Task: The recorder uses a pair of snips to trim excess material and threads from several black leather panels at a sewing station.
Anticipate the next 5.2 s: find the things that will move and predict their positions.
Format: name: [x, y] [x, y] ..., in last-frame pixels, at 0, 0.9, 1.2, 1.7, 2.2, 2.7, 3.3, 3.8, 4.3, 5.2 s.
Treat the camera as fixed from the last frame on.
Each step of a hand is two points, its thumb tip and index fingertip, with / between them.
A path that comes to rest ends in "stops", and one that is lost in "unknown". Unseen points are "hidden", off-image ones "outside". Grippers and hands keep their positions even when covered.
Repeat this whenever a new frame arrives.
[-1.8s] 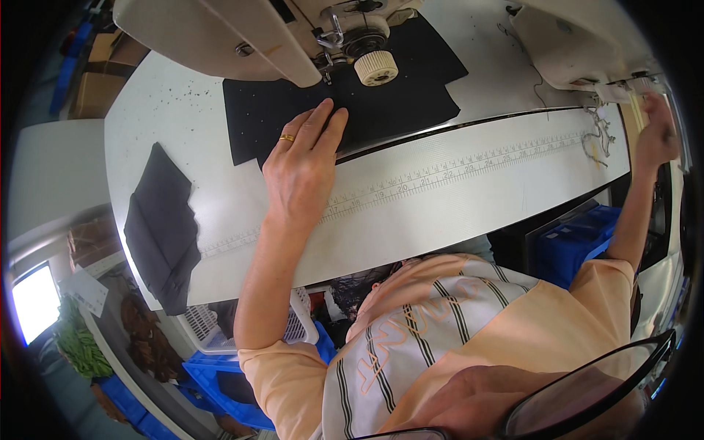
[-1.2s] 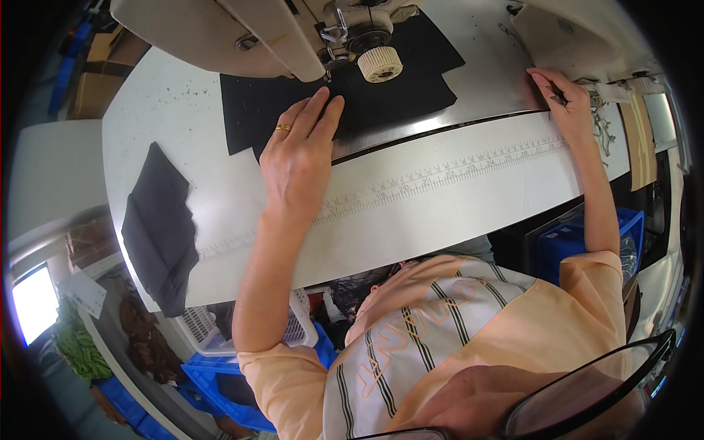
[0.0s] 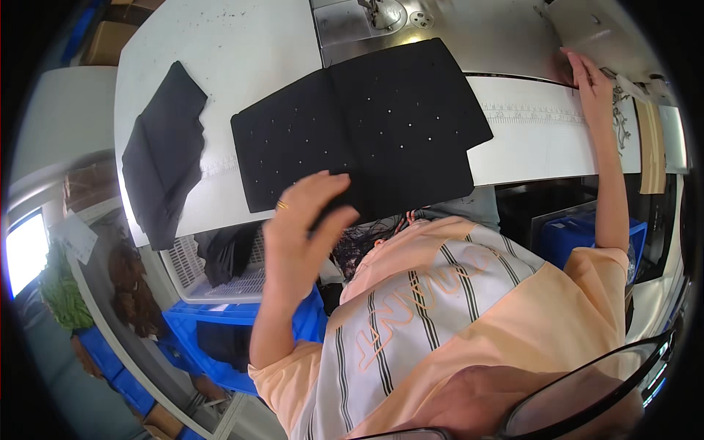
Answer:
black-handled thread snips: [587, 77] [377, 132] [377, 129] [381, 127] [472, 74] [474, 76] [419, 125] [371, 132] [443, 92] [490, 51]
black perforated leather panel: [354, 134] [353, 147] [351, 148] [356, 144] [356, 143] [360, 136] [356, 140] [359, 137] [360, 140] [266, 337]
left hand: [331, 199]/[331, 174] [347, 125]/[342, 107] [346, 125]/[343, 109] [354, 171]/[357, 151] [278, 184]/[270, 170] [331, 169]/[337, 166] [337, 146]/[338, 146] [341, 148]/[341, 151] [269, 173]/[251, 166] [252, 378]/[257, 374]
right hand: [572, 60]/[566, 50] [379, 144]/[387, 121] [379, 141]/[388, 120] [381, 133]/[392, 115] [460, 83]/[470, 64] [464, 85]/[471, 66] [418, 130]/[424, 108] [372, 142]/[383, 121] [428, 110]/[438, 89] [467, 57]/[462, 44]

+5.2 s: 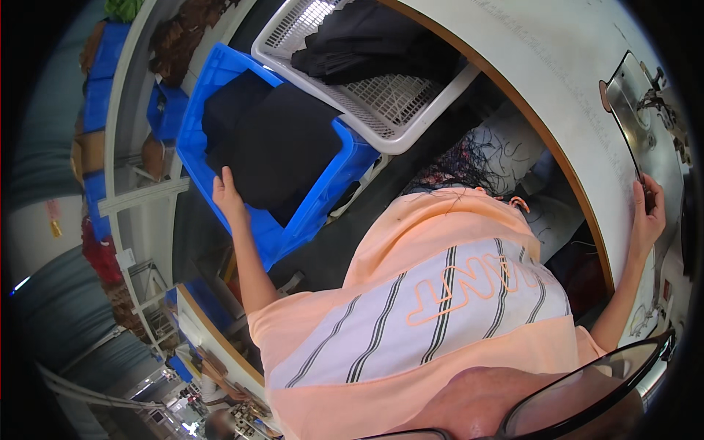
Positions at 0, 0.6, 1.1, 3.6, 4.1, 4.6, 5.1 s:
black-handled thread snips: [648, 197] [646, 200] [640, 201] hidden hidden hidden [653, 271]
black perforated leather panel: outside outside outside [625, 118] [628, 121] [630, 121] [629, 114]
left hand: [227, 166]/[233, 168] [262, 119]/[240, 114] outside [609, 105]/[625, 110] [611, 108]/[628, 113] [610, 109]/[628, 116] [604, 105]/[630, 112]

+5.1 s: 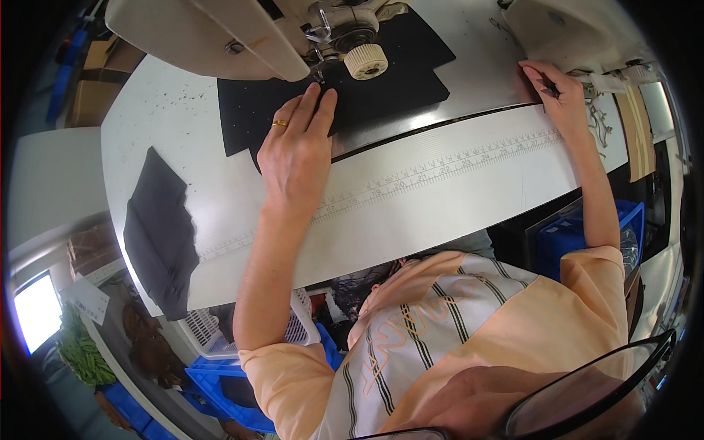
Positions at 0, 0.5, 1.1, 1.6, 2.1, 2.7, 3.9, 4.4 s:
black-handled thread snips: [549, 87] [549, 83] [557, 96] [367, 210] [343, 218] [441, 160] [405, 238] [529, 167]
black perforated leather panel: [336, 90] [331, 89] [331, 224] [329, 225] [326, 231] [331, 217] [316, 180] [343, 222]
left hand: [320, 133]/[329, 94] [320, 136]/[326, 98] [311, 238]/[296, 226] [316, 222]/[309, 210] [315, 223]/[311, 206] [346, 298]/[341, 266] [293, 225]/[306, 228] [268, 278]/[259, 266]
right hand: [529, 72]/[525, 62] [530, 72]/[524, 58] [526, 82]/[519, 65] [372, 223]/[373, 202] [350, 224]/[353, 208] [426, 174]/[432, 152] [397, 236]/[394, 230] [498, 156]/[494, 152]

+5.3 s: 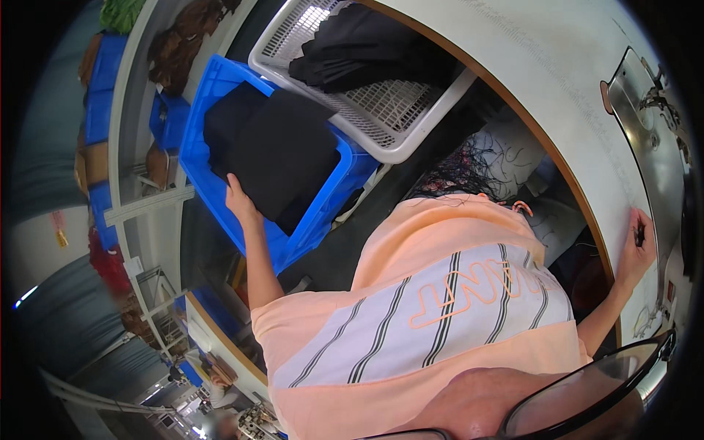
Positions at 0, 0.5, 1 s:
black-handled thread snips: [639, 233] [641, 243] [631, 247]
left hand: [229, 168]/[241, 164] [261, 183]/[248, 184] outside
right hand: [636, 218]/[638, 213] [638, 223]/[639, 220] [626, 238]/[631, 227]

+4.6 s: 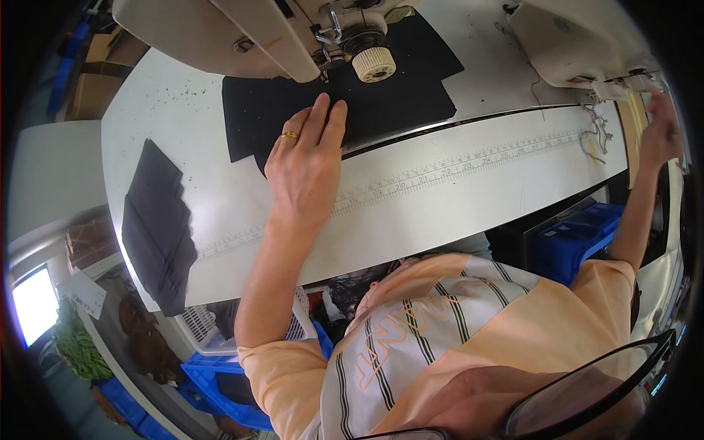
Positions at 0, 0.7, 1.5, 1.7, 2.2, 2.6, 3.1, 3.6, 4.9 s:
black-handled thread snips: hidden [549, 102] [561, 93] [564, 96] [385, 208] [359, 217] [353, 218] [476, 142] [501, 110]
black perforated leather panel: [344, 97] [339, 90] [341, 211] [337, 220] [339, 202] [345, 193] [348, 181] [292, 365] [292, 365]
left hand: [330, 134]/[338, 106] [321, 131]/[332, 95] [349, 293]/[351, 267] [317, 250]/[302, 235] [323, 212]/[322, 206] [319, 217]/[320, 198] [322, 245]/[323, 228] [249, 275]/[234, 268] [305, 394]/[302, 401]
right hand: [626, 99]/[620, 84] [536, 89]/[525, 71] [541, 81]/[537, 66] [538, 81]/[532, 66] [382, 223]/[389, 198] [361, 229]/[366, 207] [364, 219]/[369, 204] [461, 153]/[468, 132] [474, 113]/[474, 97]

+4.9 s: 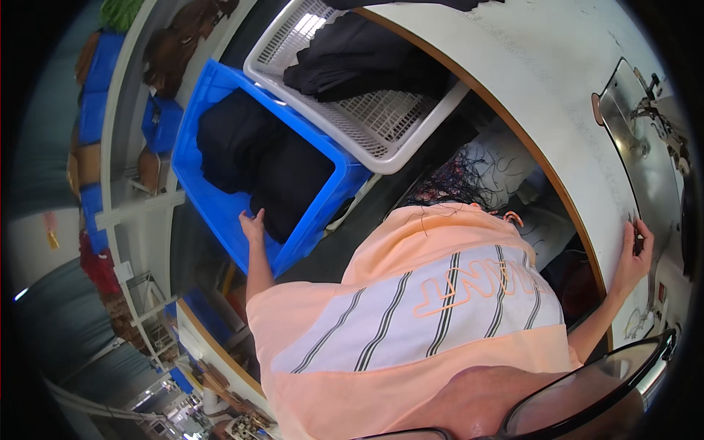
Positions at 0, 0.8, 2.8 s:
black perforated leather panel: hidden outside [623, 128]
left hand: [256, 205]/[245, 208] outside [603, 119]/[619, 122]

